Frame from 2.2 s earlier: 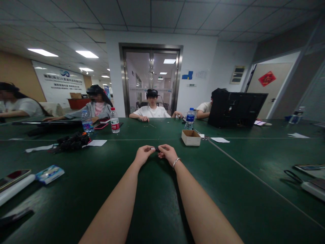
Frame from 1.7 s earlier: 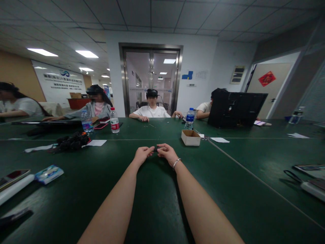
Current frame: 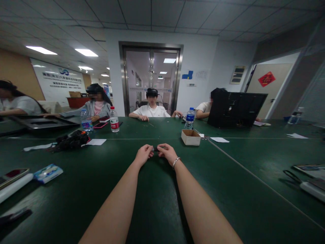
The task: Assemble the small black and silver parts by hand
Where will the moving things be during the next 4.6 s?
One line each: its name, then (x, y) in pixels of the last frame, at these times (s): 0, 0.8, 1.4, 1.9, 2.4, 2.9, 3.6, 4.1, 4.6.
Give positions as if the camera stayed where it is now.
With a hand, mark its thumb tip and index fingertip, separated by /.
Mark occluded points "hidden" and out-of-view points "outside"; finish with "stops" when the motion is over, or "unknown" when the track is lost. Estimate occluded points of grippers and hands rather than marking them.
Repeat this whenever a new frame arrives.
right hand: (157, 147)/(158, 146) (157, 148)/(158, 146) (157, 147)/(158, 147) (157, 147)/(158, 147) (157, 147)/(158, 146) (158, 147)/(158, 146) (157, 148)/(158, 146) (158, 147)/(158, 146) (154, 153)/(157, 149)

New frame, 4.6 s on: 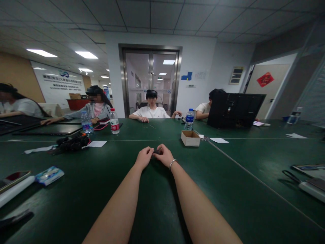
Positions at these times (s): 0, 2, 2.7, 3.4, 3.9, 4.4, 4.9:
black clamp mount with silver screw: (156, 152) (239, 192) (240, 196) (242, 196) (244, 198) (245, 202) (245, 202)
black clamp mount with silver screw: (15, 220) (60, 193) (112, 173) (154, 157) (153, 157) (153, 157) (147, 151)
left hand: (154, 149)/(154, 154) (71, 191)/(70, 191) (154, 154)/(152, 155) (158, 157)/(156, 158) (159, 157)/(157, 158) (159, 156)/(157, 158) (143, 143)/(147, 147)
right hand: (154, 154)/(157, 150) (234, 191)/(236, 192) (239, 184)/(235, 193) (239, 187)/(236, 189) (231, 195)/(231, 196) (228, 182)/(227, 174) (147, 156)/(147, 152)

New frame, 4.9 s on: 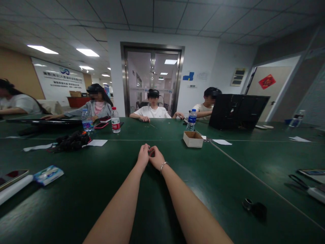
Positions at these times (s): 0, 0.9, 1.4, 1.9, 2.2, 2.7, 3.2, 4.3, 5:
left hand: (146, 143)/(149, 147) (150, 143)/(149, 144) (154, 147)/(151, 145) stops
right hand: (149, 157)/(149, 152) (153, 151)/(153, 147) (157, 148)/(158, 145) stops

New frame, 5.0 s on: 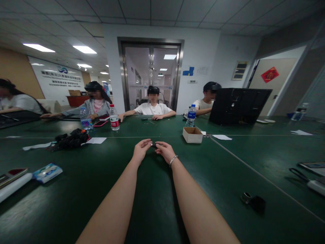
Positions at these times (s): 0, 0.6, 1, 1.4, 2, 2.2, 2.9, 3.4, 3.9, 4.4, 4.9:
left hand: (152, 144)/(150, 140) (152, 143)/(150, 140) (152, 143)/(150, 142) (152, 142)/(150, 143) (153, 144)/(152, 143) (152, 142)/(151, 146) (152, 143)/(152, 146) (154, 145)/(152, 144) (152, 144)/(151, 144) (153, 146)/(152, 143) (152, 142)/(151, 150)

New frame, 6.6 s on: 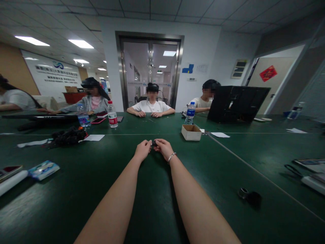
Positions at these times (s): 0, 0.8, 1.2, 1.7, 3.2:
right hand: (155, 141)/(155, 140) (155, 141)/(155, 140) (155, 141)/(155, 141) (156, 141)/(155, 140) (179, 181)/(172, 174)

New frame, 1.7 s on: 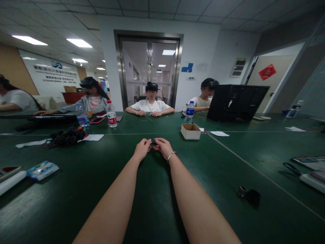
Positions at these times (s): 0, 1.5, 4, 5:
black clamp mount with silver screw: (248, 195) (248, 195) (154, 145) (156, 146)
black clamp mount with silver screw: (153, 144) hidden hidden (11, 212)
right hand: (155, 141)/(155, 140) (178, 180)/(171, 173) (152, 148)/(151, 144) (154, 150)/(157, 146)

